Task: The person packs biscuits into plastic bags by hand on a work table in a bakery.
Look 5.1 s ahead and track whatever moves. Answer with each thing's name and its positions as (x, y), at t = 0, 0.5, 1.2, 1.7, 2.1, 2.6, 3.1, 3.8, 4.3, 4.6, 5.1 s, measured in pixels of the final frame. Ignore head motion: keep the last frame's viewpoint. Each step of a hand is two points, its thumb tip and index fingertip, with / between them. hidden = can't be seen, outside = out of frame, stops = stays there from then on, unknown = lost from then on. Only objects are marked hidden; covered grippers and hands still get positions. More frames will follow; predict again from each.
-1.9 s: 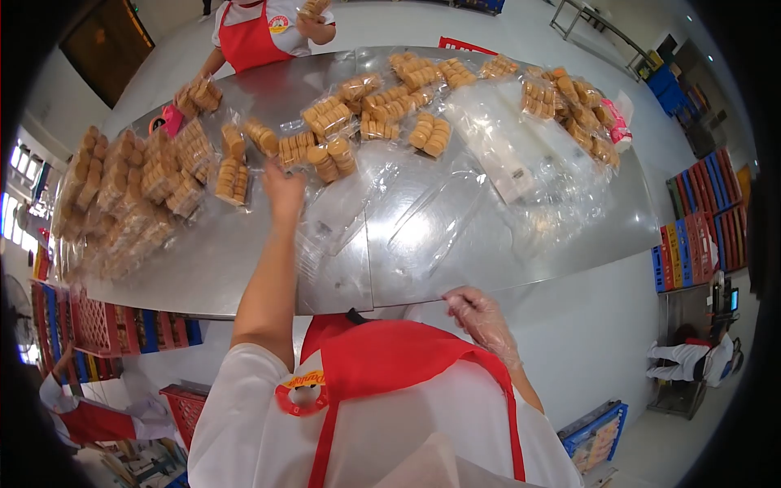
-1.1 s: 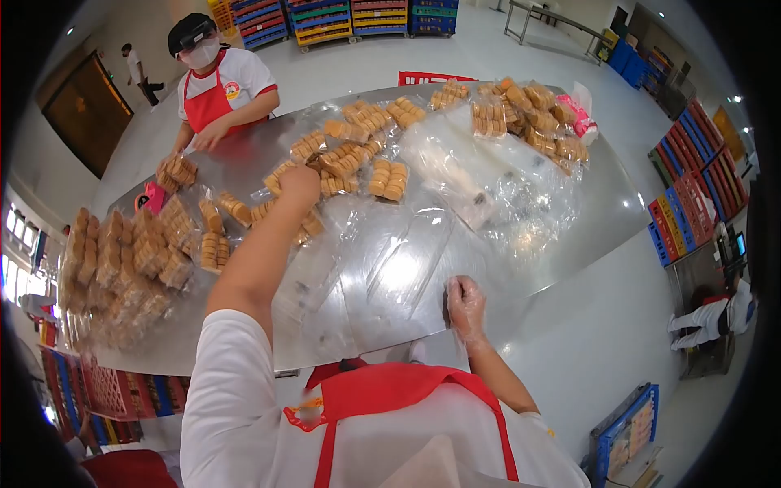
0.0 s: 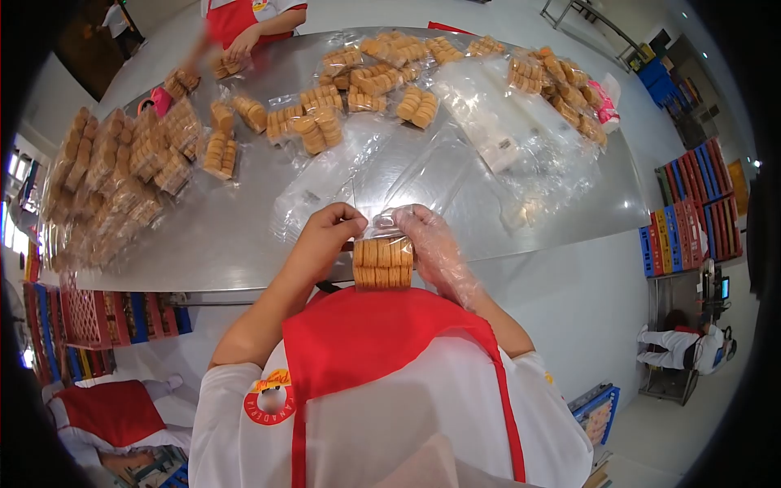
clear pack of round biscuits: (383, 262) (376, 274) (386, 282) (381, 286) (388, 285) (390, 282) (385, 275) (495, 290) (572, 249) (567, 264) (565, 262)
long clear plastic bag: (430, 181) (430, 181) (430, 181) (430, 181) (430, 181) (430, 181) (430, 181) (442, 188) (567, 183) (577, 190) (579, 193)
left hand: (364, 222)/(362, 224) (361, 235)/(357, 235) (364, 245)/(360, 245) (360, 253)/(366, 257) (376, 265)/(366, 263) (384, 297)/(361, 269) (380, 289)/(377, 260) (411, 223)/(427, 216) (514, 211)/(527, 200) (517, 211)/(560, 185) (518, 223)/(566, 191)
right hand: (395, 217)/(389, 217) (387, 228)/(379, 233) (399, 237)/(389, 238) (398, 251)/(383, 258) (394, 248)/(386, 258) (394, 253)/(384, 262) (426, 262)/(400, 235) (517, 293)/(509, 266) (580, 283)/(617, 234) (563, 284)/(620, 252) (564, 289)/(618, 257)

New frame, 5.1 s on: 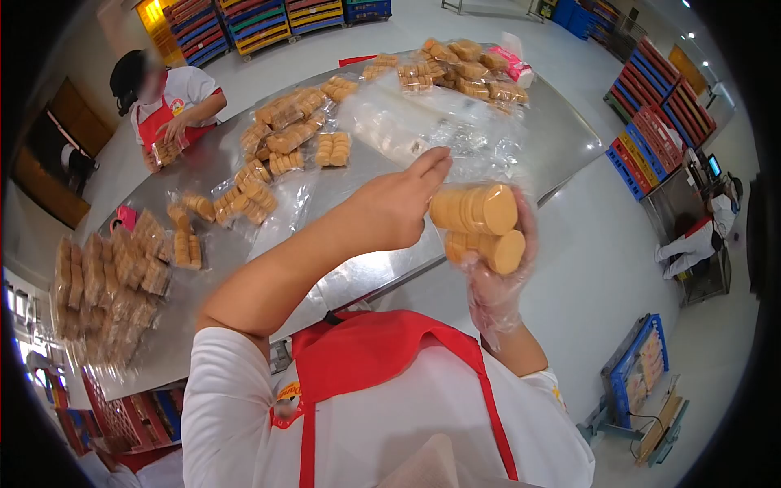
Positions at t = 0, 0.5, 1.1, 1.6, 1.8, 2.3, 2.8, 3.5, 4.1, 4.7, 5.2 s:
clear pack of round biscuits: (478, 226) (440, 203) (391, 121) (284, 184) (295, 178) (363, 221) (355, 197) stops
clear pack of round biscuits: (332, 149) (332, 149) (332, 149) (332, 149) (332, 149) (332, 149) (332, 149) (332, 149) (344, 158) (315, 303) (321, 298)
long clear plastic bag: (470, 156) (459, 177) (407, 153) (309, 174) (323, 176) (385, 225) (370, 216) stops
left hand: (409, 213)/(443, 162) (436, 241)/(469, 205) (410, 271)/(426, 238) (226, 160)/(237, 133) (265, 173)/(290, 146) (378, 251)/(388, 253) (369, 245)/(377, 250) (313, 161)/(312, 155) (327, 146)/(326, 142) (273, 223)/(281, 235) (284, 280)/(288, 280)
right hand: (464, 252)/(516, 195) (448, 216)/(447, 197) (374, 136)/(402, 93) (269, 204)/(249, 155) (287, 194)/(268, 158) (355, 221)/(344, 200) (351, 207)/(344, 184) (495, 295)/(489, 288) (477, 228)/(482, 200) (307, 308)/(299, 289) (305, 264)/(302, 261)

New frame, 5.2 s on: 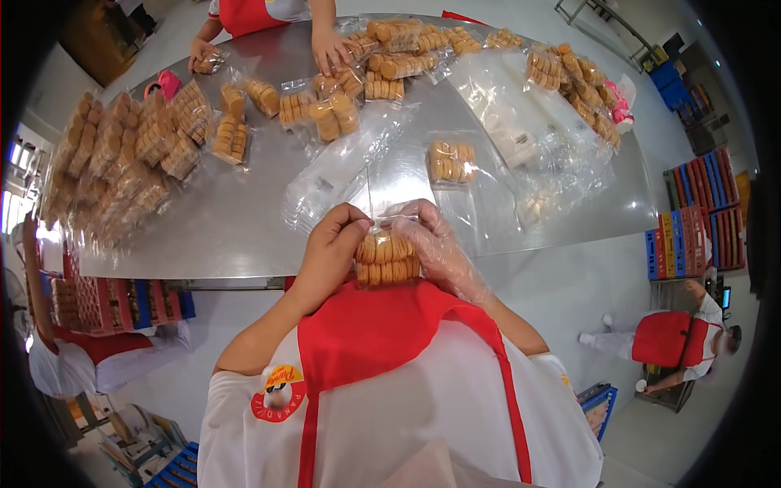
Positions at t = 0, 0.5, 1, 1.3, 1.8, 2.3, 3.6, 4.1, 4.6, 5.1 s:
clear pack of round biscuits: (387, 256) (390, 271) (395, 282) (403, 282) (509, 243) (553, 311) (513, 210) (517, 204) (507, 206) (500, 198)
long clear plastic bag: (464, 192) (464, 192) (464, 192) (464, 192) (464, 192) (471, 203) (486, 193) (490, 190) (499, 199) (500, 218)
left hand: (361, 226)/(365, 227) (370, 233)/(366, 241) (367, 244)/(381, 253) (393, 298)/(380, 256) (497, 231)/(485, 242) (496, 268)/(514, 263) (500, 250)/(528, 222) (503, 241)/(527, 216) (510, 250)/(536, 222) (509, 292)/(531, 262)
right hand: (399, 220)/(393, 214) (404, 228)/(400, 232) (410, 246)/(400, 256) (413, 267)/(405, 265) (531, 246)/(518, 202) (562, 319)/(557, 296) (514, 218)/(508, 210) (528, 214)/(514, 204) (522, 212)/(508, 201) (510, 200)/(497, 192)

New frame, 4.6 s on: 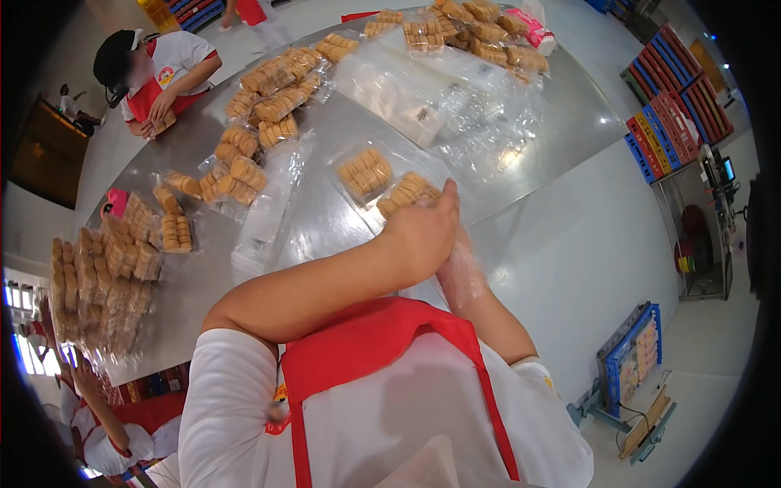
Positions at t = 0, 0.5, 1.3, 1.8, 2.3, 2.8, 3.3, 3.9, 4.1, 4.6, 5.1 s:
clear pack of round biscuits: (409, 196) (384, 198) (356, 163) (346, 169) (356, 120) stops
clear pack of round biscuits: (278, 131) (278, 131) (278, 131) (278, 131) (278, 131) (278, 131) (278, 131) (272, 129) (267, 138) (309, 284) (324, 305)
long clear plastic bag: (390, 195) (397, 215) (375, 196) (365, 195) (368, 154) (371, 146) (374, 153) stops
left hand: (427, 241)/(447, 199) (444, 284)/(460, 242) (434, 285)/(438, 264) (333, 195)/(309, 182) (374, 188)/(352, 166) (283, 271)/(286, 265) (241, 290)/(241, 286) (241, 293)/(240, 289) (240, 294)/(238, 290) (276, 267)/(280, 258) (293, 287)/(299, 278)
right hand: (435, 193)/(420, 187) (405, 191)/(397, 186) (372, 168)/(370, 183) (357, 208)/(360, 205) (349, 153)/(352, 148) (352, 154)/(358, 149) (294, 183)/(296, 177) (282, 143)/(280, 138) (250, 119)/(251, 112) (285, 242)/(289, 241) (313, 275)/(312, 279)

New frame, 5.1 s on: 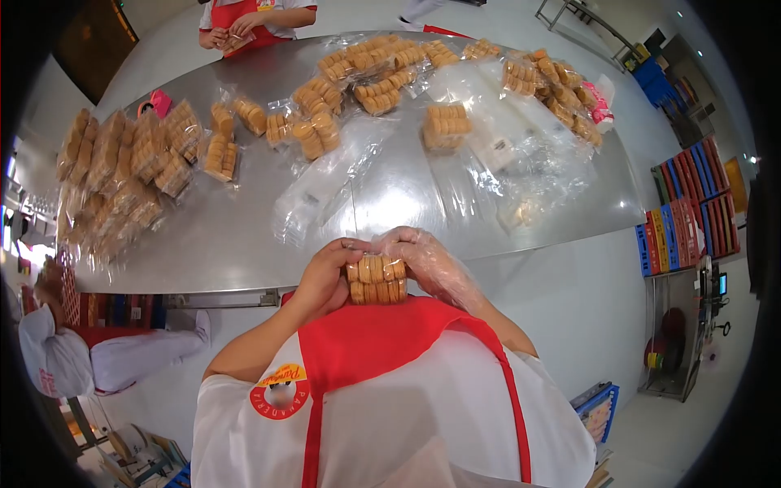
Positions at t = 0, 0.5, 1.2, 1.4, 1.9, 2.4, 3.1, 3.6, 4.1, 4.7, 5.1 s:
clear pack of round biscuits: (447, 124) (447, 124) (447, 124) (447, 124) (447, 124) (447, 124) (459, 151) (444, 128) stops
clear pack of round biscuits: (377, 279) (374, 279) (443, 259) (494, 275) (504, 232) (475, 215) (474, 183) (440, 167) stops
clear pack of round biscuits: (317, 137) (317, 137) (317, 137) (317, 137) (317, 137) (317, 137) (317, 137) (317, 137) (317, 137) (401, 215) (391, 265)
long clear plastic bag: (454, 165) (454, 165) (454, 165) (458, 171) (462, 167) (460, 200) (470, 183) (442, 169) stops
left hand: (359, 251)/(365, 245) (357, 276)/(368, 259) (450, 237)/(450, 238) (487, 241)/(491, 231) (488, 207)/(511, 196) (491, 266)/(509, 248) (495, 245)/(505, 223) (429, 251)/(429, 245) (295, 166)/(285, 160) (399, 168)/(396, 170) (387, 231)/(380, 229)
right hand: (388, 246)/(382, 250) (397, 259)/(381, 253) (446, 276)/(454, 236) (518, 279)/(501, 254) (511, 244)/(535, 218) (502, 223)/(494, 213) (482, 176)/(485, 161) (439, 206)/(439, 173) (457, 218)/(457, 221) (455, 230)/(453, 223) (406, 223)/(396, 226)

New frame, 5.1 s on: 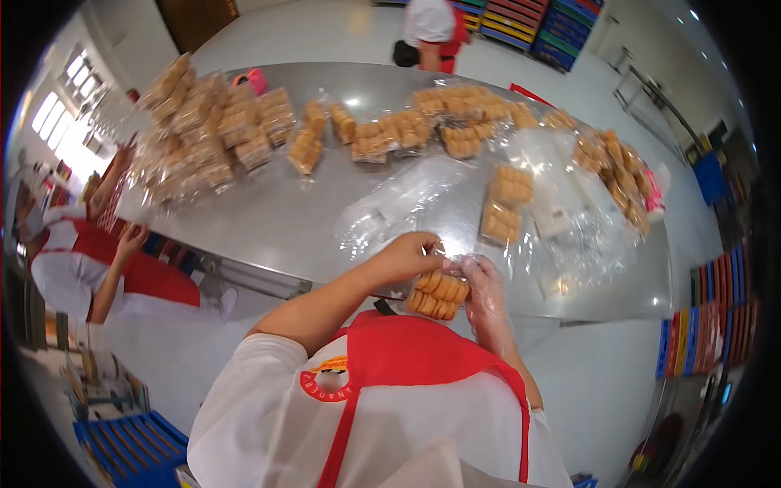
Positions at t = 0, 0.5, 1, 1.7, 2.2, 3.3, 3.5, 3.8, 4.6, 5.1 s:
clear pack of round biscuits: (438, 293) (413, 283) (414, 304) (411, 228) stops
clear pack of round biscuits: (522, 116) (522, 116) (522, 116) (522, 116) (521, 114) (487, 194) (443, 226) (434, 252) (455, 250) (475, 241)
clear pack of round biscuits: (589, 152) (589, 152) (589, 152) (589, 152) (589, 152) (589, 152) (589, 152) (589, 152) (610, 166) (628, 192)
left hand: (445, 262)/(439, 258) (405, 244)/(404, 244) (407, 266)/(397, 275) (390, 235)/(383, 220) (391, 235)/(383, 222) (424, 231)/(418, 213) (426, 205)/(437, 202) (431, 230)/(428, 219) (460, 241)/(442, 231) (481, 232)/(465, 220)
right hand: (464, 259)/(454, 260) (435, 239)/(426, 249) (434, 266)/(427, 269) (478, 223)/(476, 220) (522, 120)/(527, 100) (517, 178)/(510, 175) (474, 218)/(481, 208) (579, 194)/(591, 188) (635, 162)/(616, 150) (660, 191)/(641, 165)

